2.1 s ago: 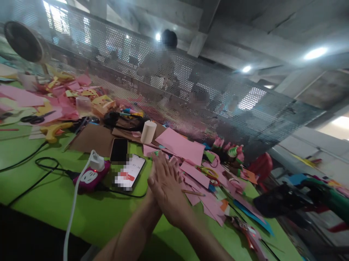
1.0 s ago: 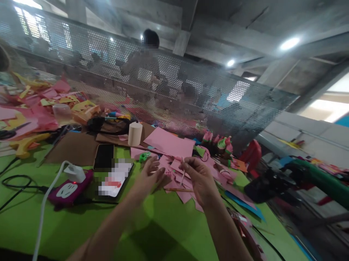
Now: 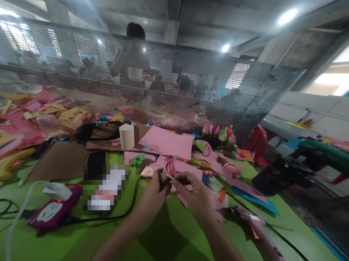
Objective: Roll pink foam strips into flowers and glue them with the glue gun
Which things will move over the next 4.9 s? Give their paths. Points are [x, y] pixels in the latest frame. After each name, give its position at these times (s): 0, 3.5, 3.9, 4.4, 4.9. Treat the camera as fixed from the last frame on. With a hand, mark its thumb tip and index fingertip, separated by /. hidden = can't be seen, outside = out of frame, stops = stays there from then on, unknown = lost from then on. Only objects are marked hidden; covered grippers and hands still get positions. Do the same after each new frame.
left hand: [170, 183]/[167, 172] [162, 173]/[169, 180] [160, 173]/[169, 186] [160, 173]/[168, 190] [160, 172]/[167, 185]

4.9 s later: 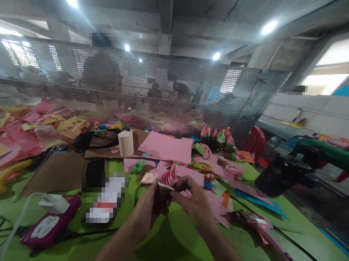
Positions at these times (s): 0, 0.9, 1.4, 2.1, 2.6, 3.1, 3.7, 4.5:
left hand: [160, 177]/[168, 191] [162, 179]/[168, 196] [165, 178]/[165, 185] [160, 177]/[167, 184] [164, 182]/[163, 186] [169, 185]/[168, 191] [161, 177]/[170, 189] [163, 179]/[167, 196]
right hand: [172, 190]/[178, 189] [173, 185]/[180, 188] [173, 186]/[180, 184] [175, 183]/[179, 179] [175, 185]/[177, 183] [175, 184]/[180, 187] [172, 189]/[178, 187] [174, 186]/[178, 190]

